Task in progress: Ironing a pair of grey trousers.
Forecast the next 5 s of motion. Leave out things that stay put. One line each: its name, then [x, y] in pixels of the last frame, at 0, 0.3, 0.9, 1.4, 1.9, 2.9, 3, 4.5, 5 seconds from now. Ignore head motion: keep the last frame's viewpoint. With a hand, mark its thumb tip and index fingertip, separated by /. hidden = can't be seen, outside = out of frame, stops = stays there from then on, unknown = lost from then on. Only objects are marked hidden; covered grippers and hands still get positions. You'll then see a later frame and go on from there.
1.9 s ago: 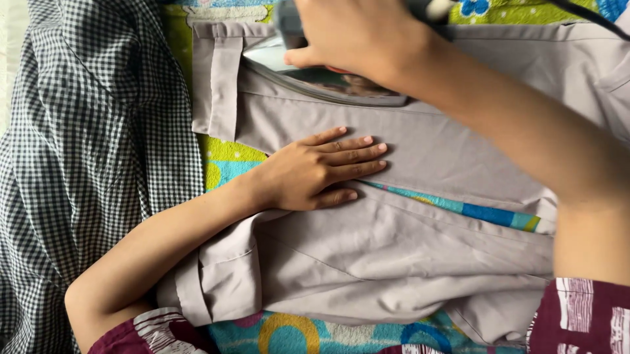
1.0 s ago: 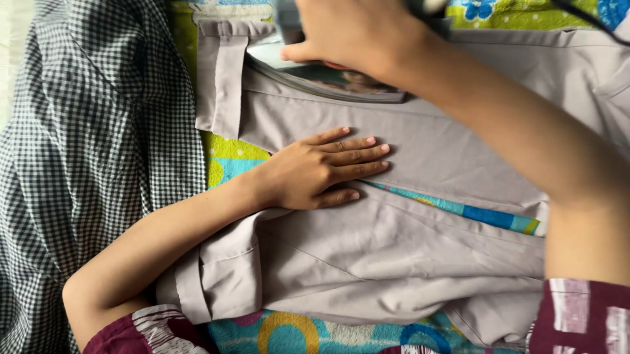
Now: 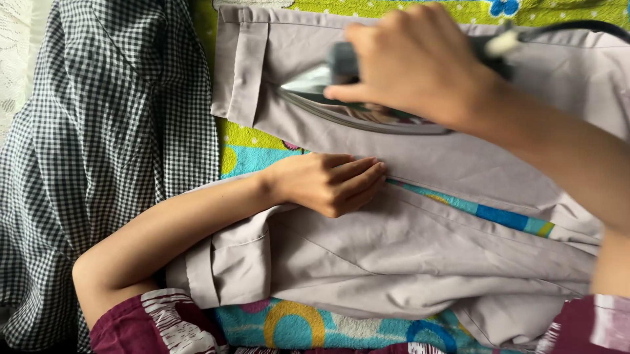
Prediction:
steel and dark grey clothes iron: [389, 90] [400, 103] [438, 136] [437, 135] [472, 111] [459, 72] [408, 60] hidden hidden
left hand: [359, 185]/[380, 174] [359, 189]/[375, 178] [360, 206]/[370, 200] [358, 211]/[369, 207] [362, 184]/[379, 181] [366, 194]/[393, 148] [367, 194]/[394, 149] [415, 114]/[448, 63] [430, 109]/[464, 60]
right hand: [329, 97]/[370, 57] [348, 110]/[390, 72] [386, 154]/[432, 119] [387, 149]/[433, 114] [421, 122]/[470, 79] [408, 69]/[450, 24] [350, 57]/[392, 31] unknown

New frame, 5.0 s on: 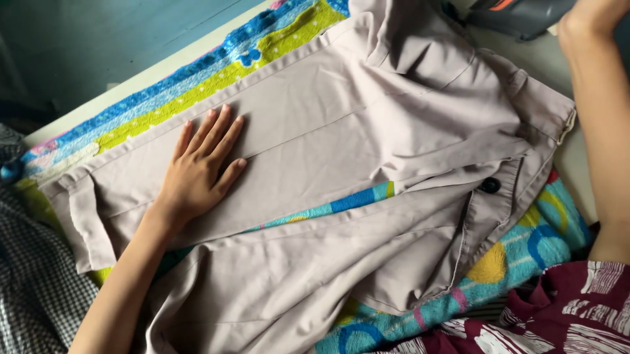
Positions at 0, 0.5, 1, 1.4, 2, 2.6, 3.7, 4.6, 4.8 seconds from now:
left hand: [242, 161]/[240, 117] [239, 161]/[234, 116] [239, 163]/[229, 117] [241, 164]/[217, 114] [242, 165]/[217, 114] [244, 168]/[218, 116] [240, 167]/[223, 121] stops

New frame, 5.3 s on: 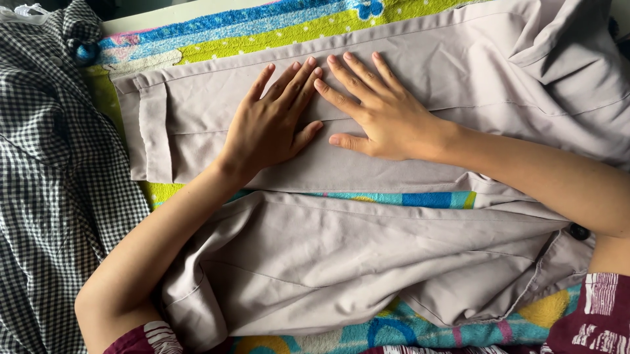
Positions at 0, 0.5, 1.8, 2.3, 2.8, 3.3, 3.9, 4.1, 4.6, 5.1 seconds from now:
left hand: [321, 125]/[317, 69] [321, 125]/[317, 70] [322, 133]/[339, 93] stops
right hand: [330, 145]/[319, 82] [331, 146]/[319, 83] [327, 131]/[320, 67] [330, 132]/[328, 67] [339, 121]/[338, 84] [344, 106]/[348, 82] [334, 83]/[347, 85] stops

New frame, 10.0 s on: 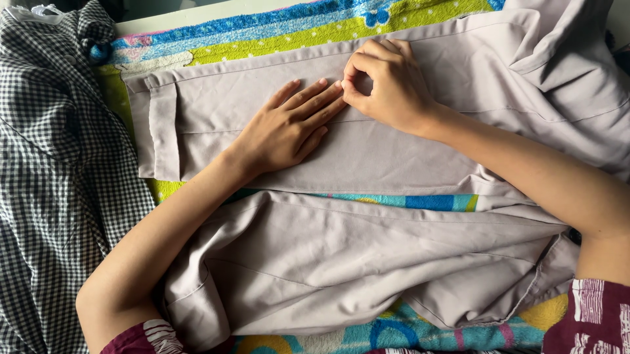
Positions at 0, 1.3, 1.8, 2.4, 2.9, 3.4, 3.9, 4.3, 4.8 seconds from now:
light grey trousers: [399, 179] [399, 179] [399, 179] [404, 179] [390, 192] [369, 208] [360, 210] [347, 188] [351, 186]
left hand: [325, 130]/[344, 94] [316, 129]/[316, 67] [273, 131]/[259, 77] [192, 132]/[140, 113] [78, 147]/[52, 135] unknown
right hand: [346, 84]/[355, 82] [333, 124]/[329, 62] [374, 152]/[365, 94] [448, 199]/[431, 174] [428, 214]/[408, 200] [413, 51]/[407, 23] [417, 25]/[459, 8] [421, 17]/[446, 5] [326, 116]/[320, 52]

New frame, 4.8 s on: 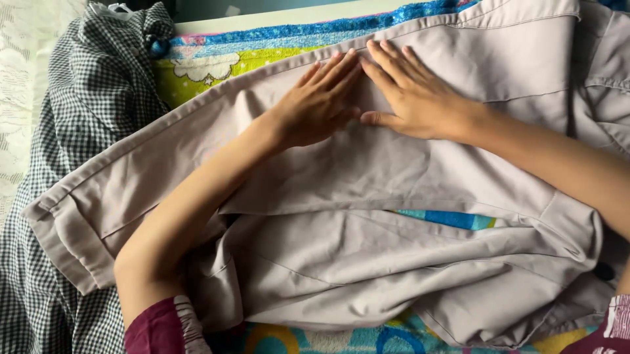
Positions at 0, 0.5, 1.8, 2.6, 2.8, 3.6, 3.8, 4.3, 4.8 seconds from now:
light grey trousers: [379, 190] [379, 190] [379, 190] [379, 190] [379, 190] [372, 200] stops
left hand: [351, 109]/[358, 64] [362, 120]/[364, 62] [363, 120]/[366, 65] [345, 121]/[351, 68] [287, 126]/[290, 80] [140, 94]/[121, 85] [168, 115]/[150, 93] [210, 219]/[225, 205] [338, 174]/[334, 96]
right hand: [364, 120]/[366, 60] [372, 117]/[370, 58] [373, 118]/[372, 60] [390, 115]/[383, 58] [398, 116]/[392, 60] [484, 228]/[466, 206] [472, 234]/[461, 210] [473, 233]/[460, 212] [336, 157]/[333, 95]

